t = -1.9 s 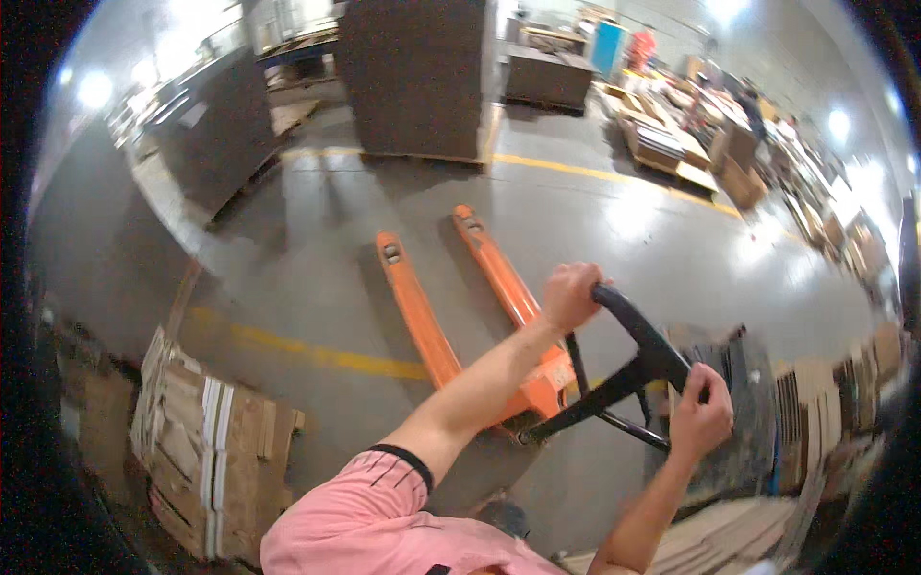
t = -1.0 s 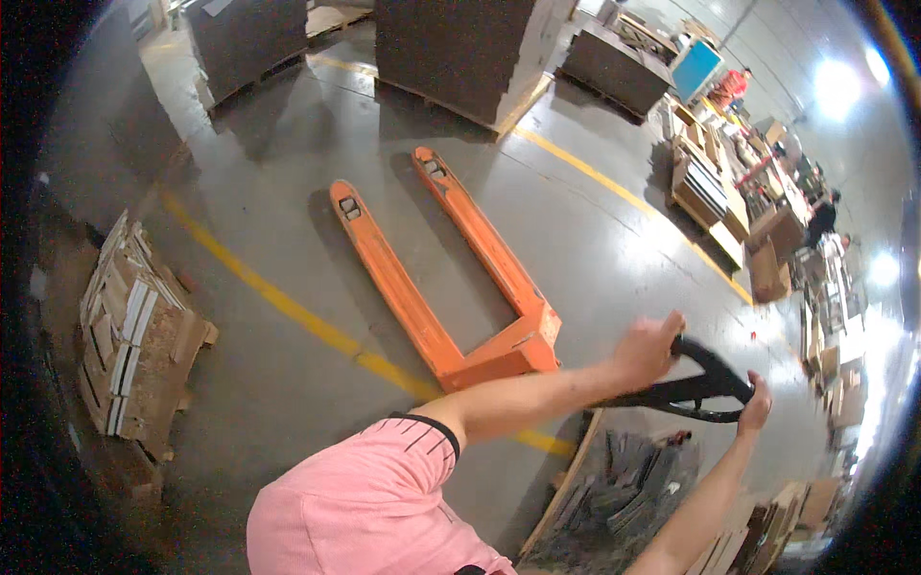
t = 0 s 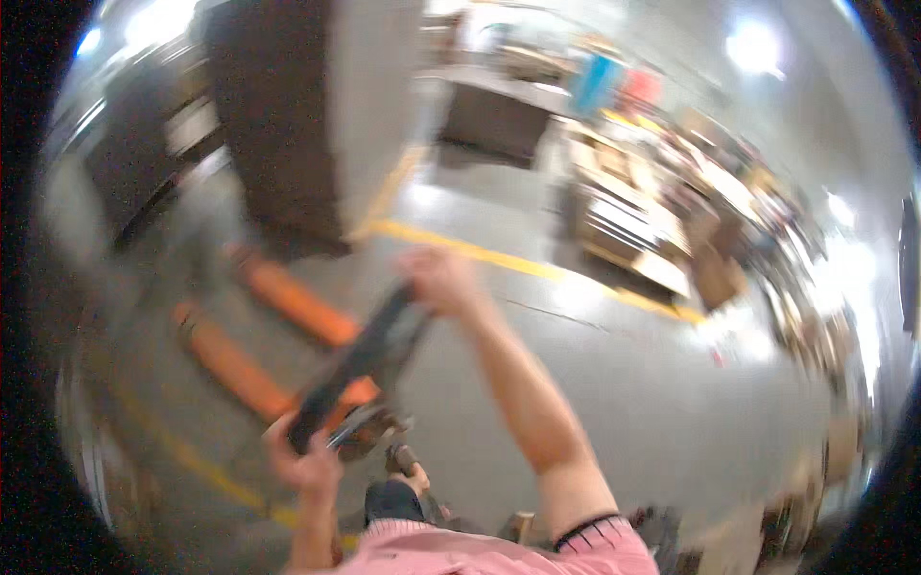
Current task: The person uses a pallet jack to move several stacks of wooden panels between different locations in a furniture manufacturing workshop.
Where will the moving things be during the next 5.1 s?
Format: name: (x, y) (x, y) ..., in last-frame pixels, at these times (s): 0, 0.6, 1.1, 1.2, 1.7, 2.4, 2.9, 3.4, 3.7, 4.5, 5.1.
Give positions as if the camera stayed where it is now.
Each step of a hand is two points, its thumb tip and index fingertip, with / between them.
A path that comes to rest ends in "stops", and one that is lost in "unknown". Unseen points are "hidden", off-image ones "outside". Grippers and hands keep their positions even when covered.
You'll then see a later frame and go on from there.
orange pallet jack: (338, 395) (282, 282) (249, 221) (240, 215) (150, 190) (127, 166) (122, 153) (112, 160) (116, 157) (124, 133) (127, 157)
left hand: (314, 427)/(295, 417) (176, 277)/(161, 284) (133, 240)/(122, 248) (133, 248)/(122, 253) (121, 240)/(113, 234) (107, 195)/(103, 189) (106, 175)/(103, 177) (94, 170)/(92, 170) (98, 202)/(100, 203) (123, 158)/(120, 151) (135, 218)/(131, 212)
right hand: (402, 271)/(417, 282) (250, 161)/(262, 173) (193, 142)/(204, 152) (189, 138)/(196, 150) (158, 139)/(163, 144) (144, 132)/(147, 131) (141, 114)/(144, 120) (121, 119)/(125, 125) (116, 168)/(126, 172) (140, 132)/(146, 135) (150, 192)/(155, 195)

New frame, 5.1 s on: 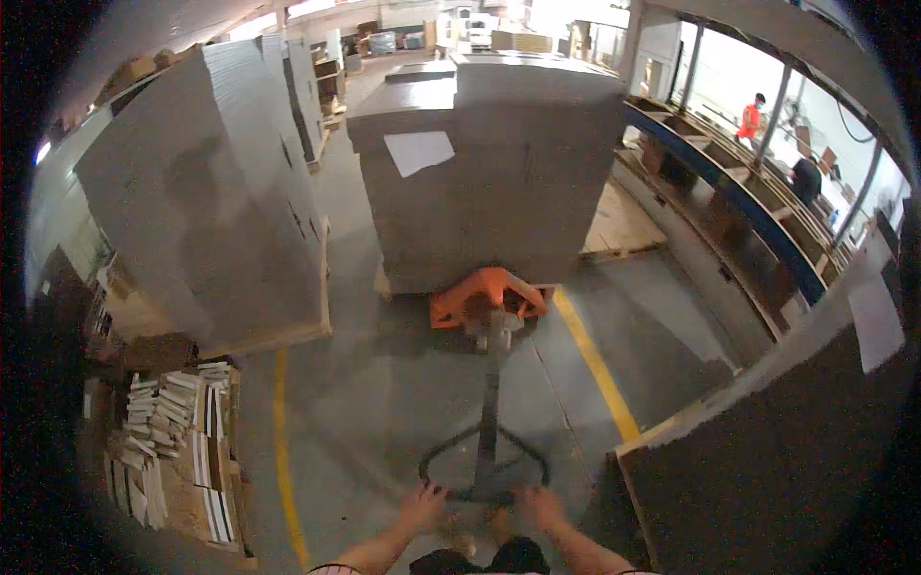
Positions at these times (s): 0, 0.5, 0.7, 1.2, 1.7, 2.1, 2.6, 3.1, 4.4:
orange pallet jack: (491, 302) (502, 315) (502, 316) (494, 331) (485, 325) (486, 320) (492, 324) (497, 319) (498, 299)
left hand: (452, 516)/(447, 485) (474, 407)/(464, 383) (456, 470)/(450, 450) (486, 443)/(476, 420) (472, 516)/(461, 492) (471, 474)/(455, 449) (481, 422)/(463, 396) (476, 494)/(472, 469) (459, 493)/(447, 495)
right hand: (514, 492)/(520, 487) (538, 380)/(545, 386) (525, 460)/(530, 463) (527, 431)/(534, 423) (526, 490)/(531, 476) (519, 462)/(527, 454) (521, 415)/(529, 405) (541, 464)/(549, 451) (494, 487)/(509, 489)

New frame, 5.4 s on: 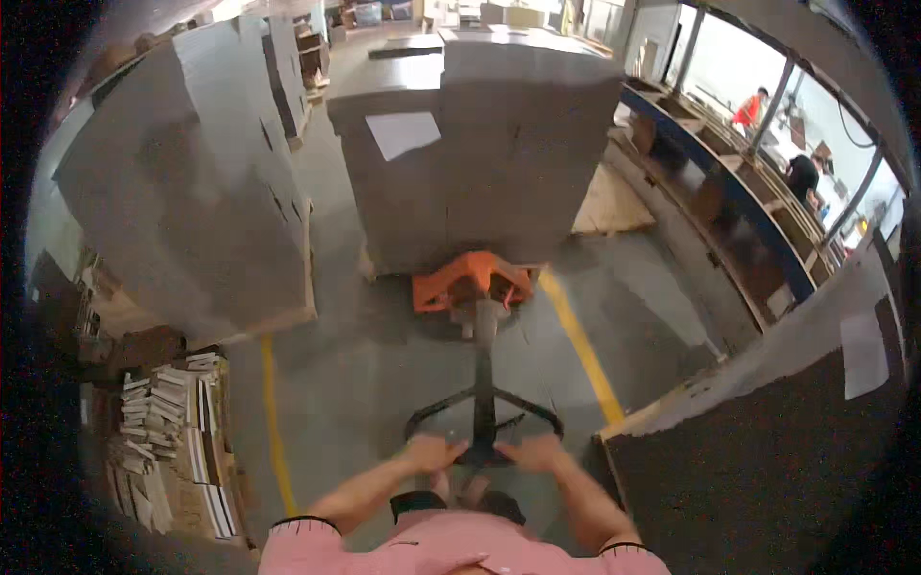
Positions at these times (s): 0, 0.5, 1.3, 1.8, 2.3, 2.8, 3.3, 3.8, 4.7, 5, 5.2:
orange pallet jack: (476, 283) (460, 289) (475, 291) (468, 297) (479, 290) (468, 290) (468, 278) (457, 285) (460, 280) (462, 290) (453, 308)
left hand: (467, 449)/(445, 452) (464, 466)/(448, 471) (444, 447)/(431, 452) (443, 416)/(430, 422) (453, 302)/(439, 311) (446, 356)/(430, 366) (445, 456)/(436, 460) (455, 331)/(440, 341) (451, 442)/(444, 445) (455, 451)/(449, 456) (458, 442)/(455, 441)
right hand: (497, 446)/(511, 449) (499, 457)/(513, 455) (486, 450)/(498, 452) (486, 419)/(501, 420) (507, 310)/(520, 316) (501, 355)/(511, 359) (487, 456)/(498, 460) (509, 324)/(523, 338) (493, 433)/(509, 433) (484, 450)/(499, 462) (495, 438)/(506, 430)

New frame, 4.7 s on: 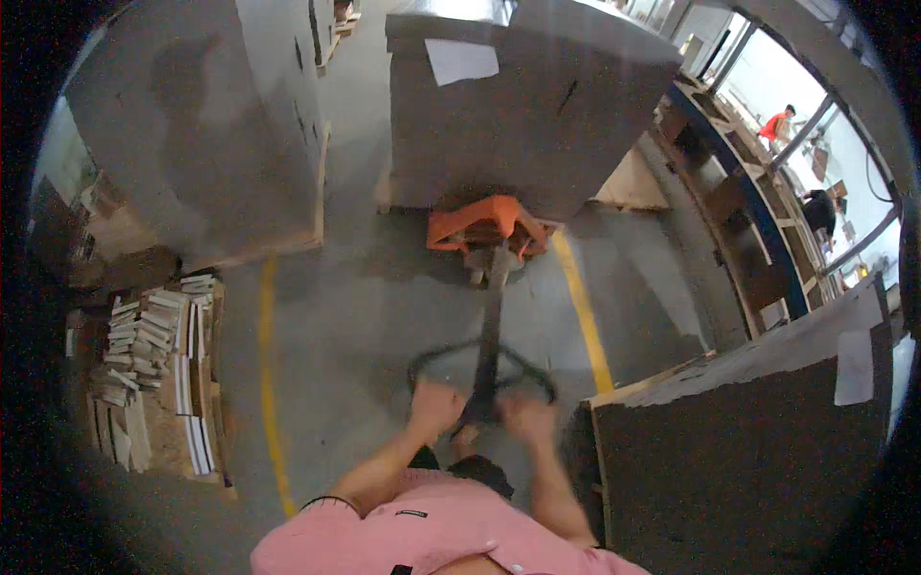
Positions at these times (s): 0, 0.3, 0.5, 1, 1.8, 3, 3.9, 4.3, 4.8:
orange pallet jack: (492, 229) (486, 239) (478, 256) (422, 256) (406, 334) (340, 539) outside hidden hidden
pallet stack of gray panels with paper label: (518, 103) (516, 111) (502, 132) (430, 119) (409, 205) (302, 554) hidden hidden hidden
left hand: (460, 397)/(451, 399) (455, 406)/(446, 410) (461, 397)/(456, 395) (405, 371)/(407, 368) (365, 441)/(368, 437) outside/(335, 574) outside unknown
right hand: (504, 393)/(517, 394) (484, 408)/(495, 422) (497, 398)/(507, 390) (443, 380)/(458, 402) (404, 455)/(422, 447) outside unknown

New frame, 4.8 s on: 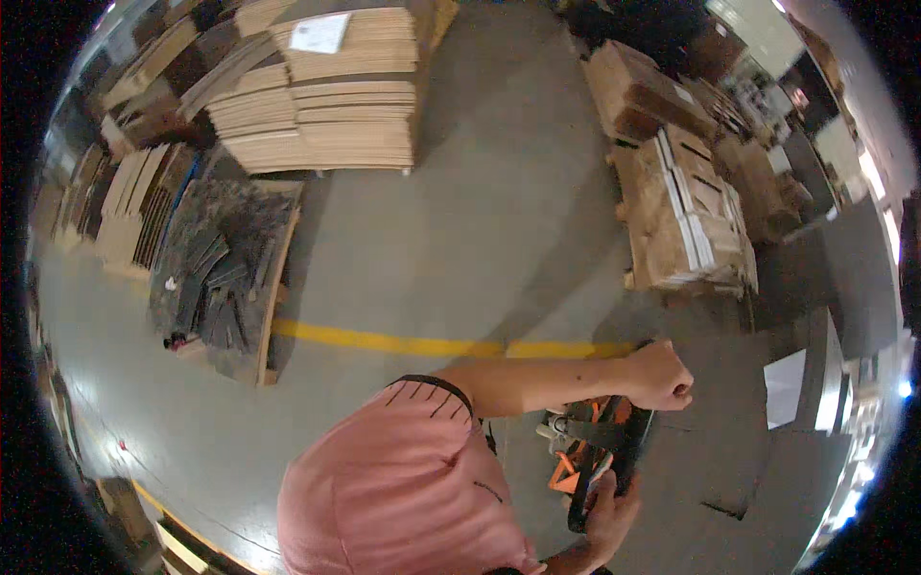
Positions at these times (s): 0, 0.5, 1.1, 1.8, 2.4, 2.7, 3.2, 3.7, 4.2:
orange pallet jack: (590, 443) (427, 441) (255, 455) (142, 498) (132, 520) (140, 532) (149, 534) hidden hidden
pallet stack of gray panels with paper label: (755, 438) (609, 537) outside hidden hidden hidden hidden hidden hidden
left hand: (686, 400)/(668, 393) (389, 325)/(387, 315) (191, 352)/(193, 344) (107, 436)/(113, 424) unknown
right hand: (613, 471)/(613, 469) (316, 400)/(363, 401) (169, 411)/(201, 411) (111, 467)/(132, 482) unknown

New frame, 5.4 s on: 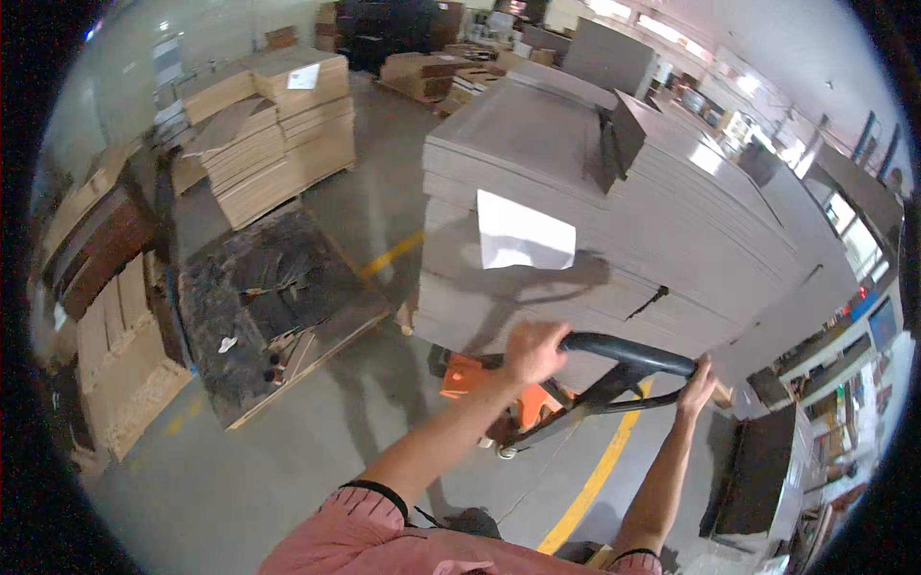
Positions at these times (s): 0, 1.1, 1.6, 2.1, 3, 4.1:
orange pallet jack: (507, 402) (494, 341) (473, 406) (483, 490) outside outside
pallet stack of gray panels with paper label: (597, 237) (574, 203) (583, 256) (594, 346) (588, 545) outside
left hand: (564, 345)/(566, 331) (609, 286)/(614, 263) (490, 293)/(488, 282) (377, 514)/(382, 493) outside outside
right hand: (709, 354)/(694, 367) (679, 386)/(662, 404) (556, 415)/(557, 421) (463, 567)/(464, 555) outside outside

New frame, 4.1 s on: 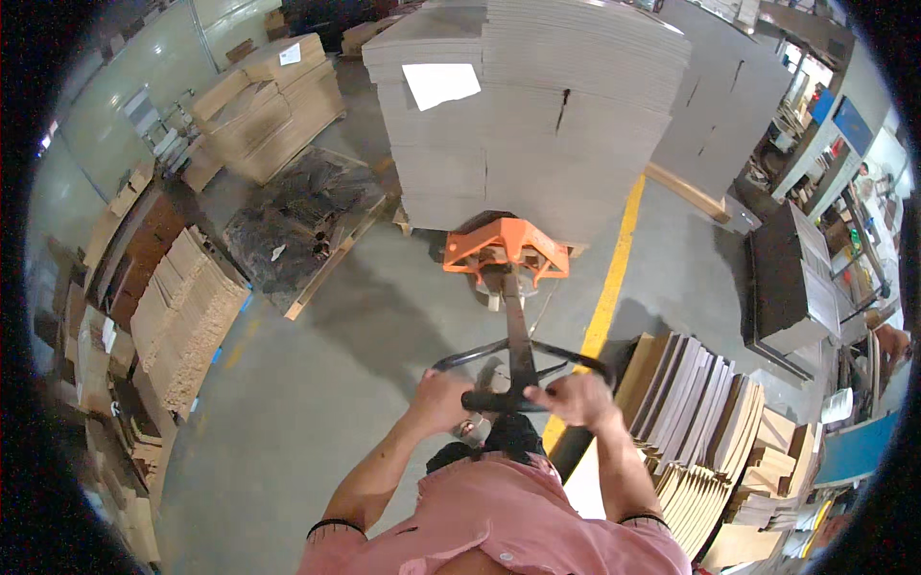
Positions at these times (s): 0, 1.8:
orange pallet jack: (507, 250) (409, 224)
pallet stack of gray panels with paper label: (521, 118) (454, 87)
left hand: (473, 414)/(471, 401) (481, 165)/(464, 159)
right hand: (529, 393)/(560, 405) (561, 263)/(554, 289)

